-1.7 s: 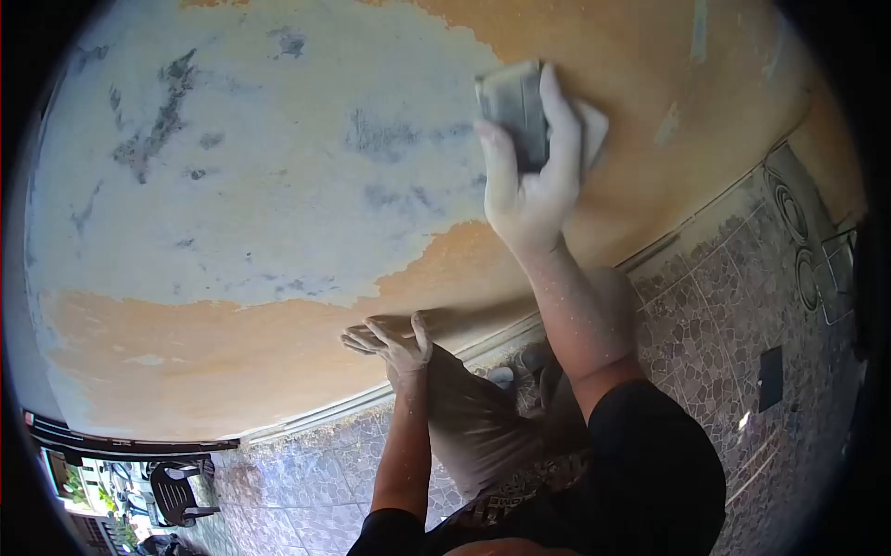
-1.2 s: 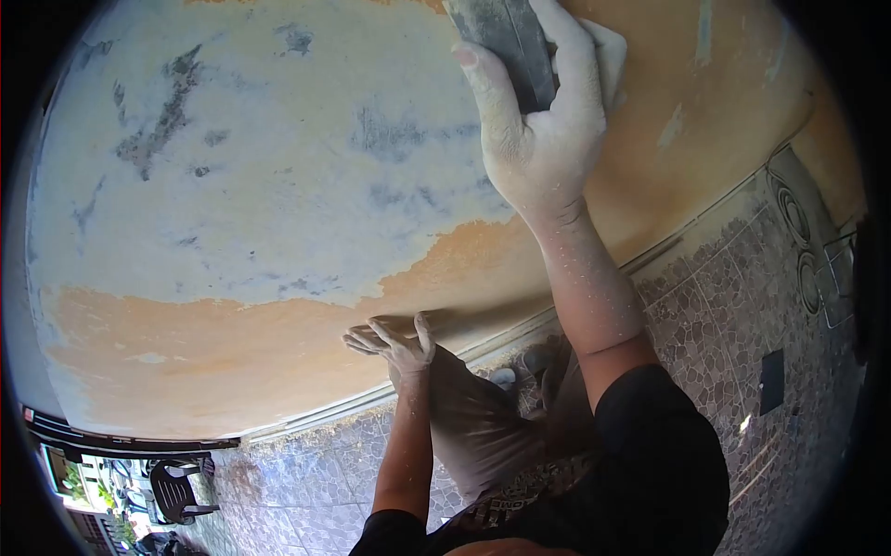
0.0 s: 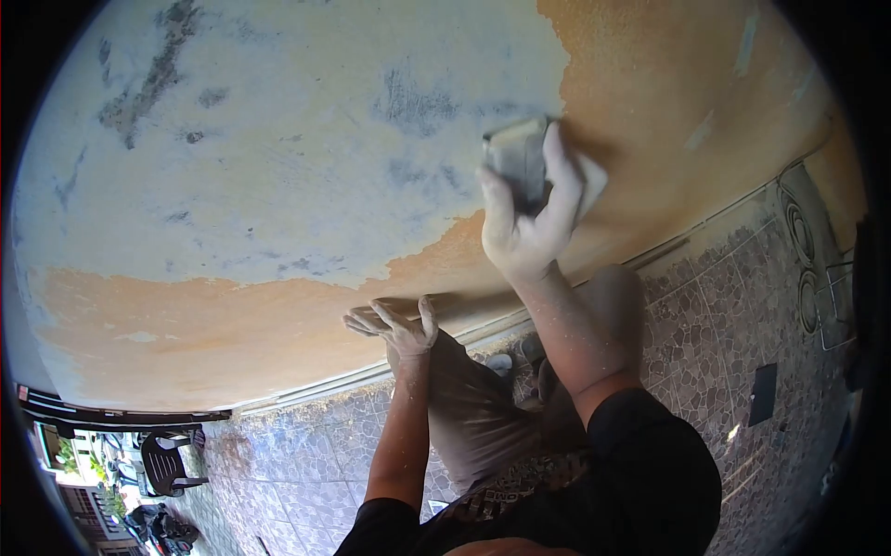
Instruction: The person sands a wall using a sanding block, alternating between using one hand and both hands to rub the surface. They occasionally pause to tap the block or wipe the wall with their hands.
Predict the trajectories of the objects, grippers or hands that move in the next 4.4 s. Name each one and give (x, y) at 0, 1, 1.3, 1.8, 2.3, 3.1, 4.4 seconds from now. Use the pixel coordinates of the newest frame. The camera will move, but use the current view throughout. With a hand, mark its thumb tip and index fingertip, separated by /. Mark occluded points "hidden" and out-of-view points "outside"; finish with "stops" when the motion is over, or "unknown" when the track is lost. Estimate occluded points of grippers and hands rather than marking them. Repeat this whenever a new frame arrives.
gray sanding block: (518, 163) (588, 115) (477, 273) (463, 288) (460, 282) (603, 122) (555, 205)
right hand: (486, 167)/(553, 127) (530, 121)/(598, 91) (459, 277)/(484, 259) (451, 295)/(459, 276) (446, 286)/(460, 270) (566, 116)/(632, 92) (530, 204)/(584, 183)

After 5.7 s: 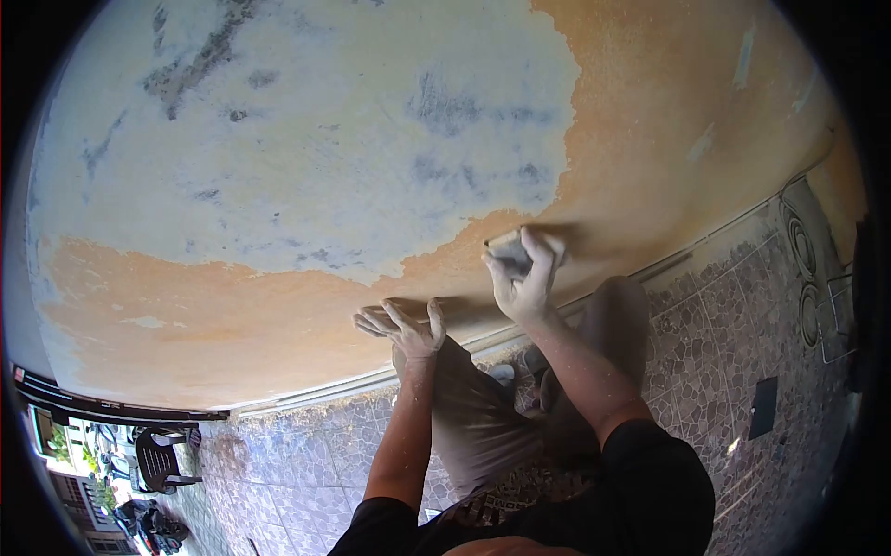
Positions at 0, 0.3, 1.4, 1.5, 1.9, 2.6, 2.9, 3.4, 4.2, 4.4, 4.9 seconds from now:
gray sanding block: (510, 253) (504, 246) (470, 279) (472, 289) (454, 281) (543, 223) (448, 283) (534, 250) (528, 214) (511, 233) (590, 136)
right hand: (479, 263)/(518, 231) (478, 248)/(522, 226) (451, 281)/(479, 265) (458, 293)/(482, 274) (438, 286)/(461, 271) (514, 231)/(557, 209) (447, 292)/(451, 276) (510, 252)/(548, 236) (496, 219)/(550, 194) (485, 234)/(530, 218) (557, 135)/(623, 114)

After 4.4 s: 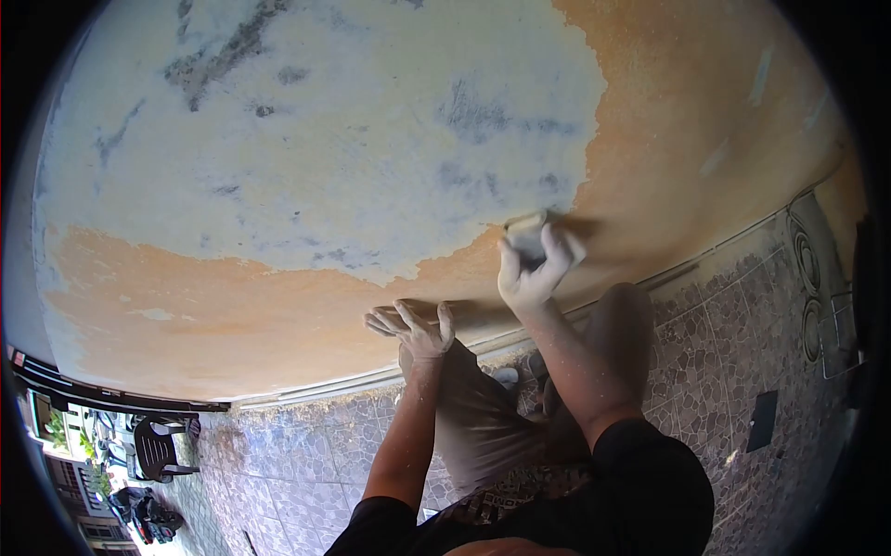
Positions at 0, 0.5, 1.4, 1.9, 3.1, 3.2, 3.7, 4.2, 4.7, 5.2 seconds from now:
gray sanding block: (526, 239) (610, 149) (517, 211) (501, 256) (580, 220) (476, 281) (508, 274) (521, 351) (518, 357) (492, 316)
right hand: (500, 239)/(546, 226) (578, 146)/(643, 128) (481, 221)/(545, 189) (474, 260)/(522, 235) (557, 215)/(598, 204) (482, 280)/(489, 266) (496, 277)/(520, 262) (519, 326)/(522, 311) (524, 329)/(508, 332) (547, 306)/(525, 307)

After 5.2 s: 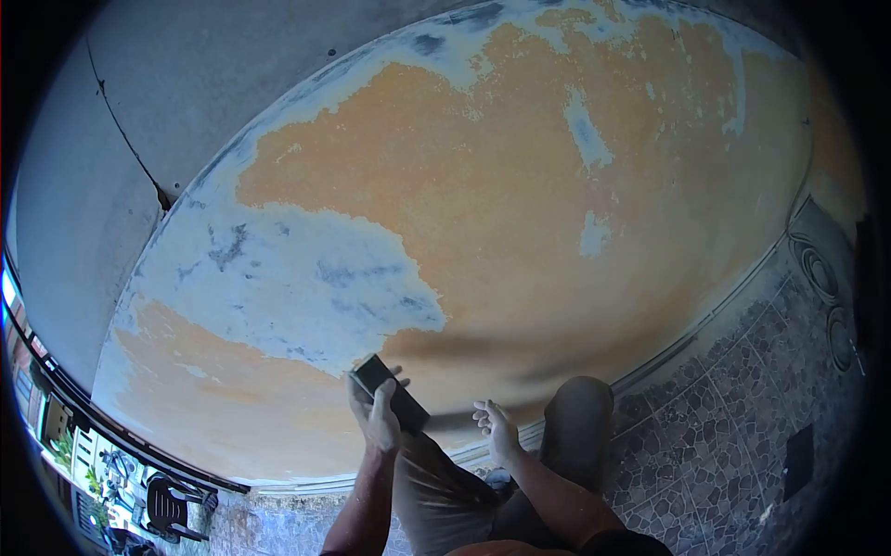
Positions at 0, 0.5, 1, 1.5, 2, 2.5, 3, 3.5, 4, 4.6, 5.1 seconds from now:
gray sanding block: (391, 395) (298, 126) (318, 134) (467, 291) (308, 147) (320, 190) (437, 366) (335, 258) (435, 384) (409, 417) (422, 426)
left hand: (387, 381)/(375, 361) (340, 123)/(288, 112) (342, 135)/(316, 119) (491, 301)/(500, 279) (330, 145)/(309, 123) (346, 177)/(327, 154) (458, 375)/(466, 356) (363, 259)/(350, 226) (454, 390)/(432, 365) (382, 412)/(373, 387) (398, 423)/(380, 401)
right hand: (489, 401)/(474, 404) (476, 405)/(471, 407) (406, 70)/(423, 29) (387, 34)/(397, 26) (391, 20)/(392, 25) (387, 28)/(395, 29) (385, 36)/(395, 30) (390, 33)/(396, 26) (383, 59)/(392, 19) (447, 399)/(434, 399) (443, 425)/(432, 417)

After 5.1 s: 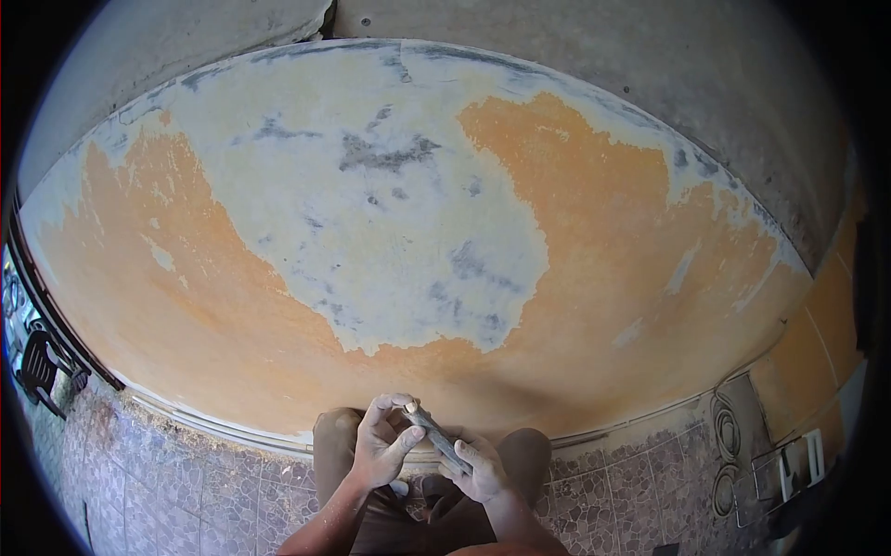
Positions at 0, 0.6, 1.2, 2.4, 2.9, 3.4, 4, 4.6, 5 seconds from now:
gray sanding block: (440, 439) (424, 425) (435, 419) (580, 176) (546, 270) (519, 209) (522, 211) (551, 290) (581, 255)
left hand: (423, 432)/(408, 402) (419, 411)/(398, 393) (420, 411)/(404, 385) (489, 105)/(481, 38) (437, 91)/(412, 30) (440, 84)/(411, 31) (453, 97)/(422, 37) (445, 98)/(408, 35) (428, 87)/(396, 46)
right hand: (457, 444)/(438, 430) (433, 448)/(434, 423) (428, 442)/(449, 407) (558, 185)/(594, 161) (521, 271)/(569, 248) (486, 213)/(546, 177) (494, 215)/(551, 181) (529, 284)/(579, 269) (557, 249)/(606, 235)

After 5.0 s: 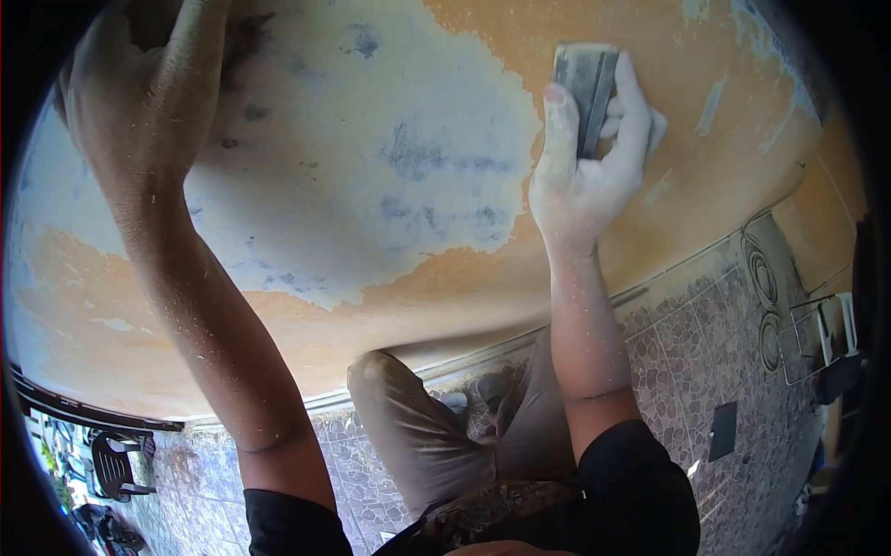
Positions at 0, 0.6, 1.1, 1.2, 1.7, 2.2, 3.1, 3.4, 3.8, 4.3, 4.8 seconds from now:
gray sanding block: (586, 97) (588, 119) (588, 127) (554, 147) (544, 157) (556, 157) (578, 176) (474, 257) (587, 119) outside (567, 158)
right hand: (547, 96)/(615, 64) (542, 128)/(606, 103) (545, 140)/(604, 116) (520, 143)/(583, 115) (514, 155)/(574, 129) (508, 153)/(578, 128) (548, 167)/(600, 147) (450, 267)/(485, 241) (550, 114)/(613, 90) outside (534, 158)/(593, 128)

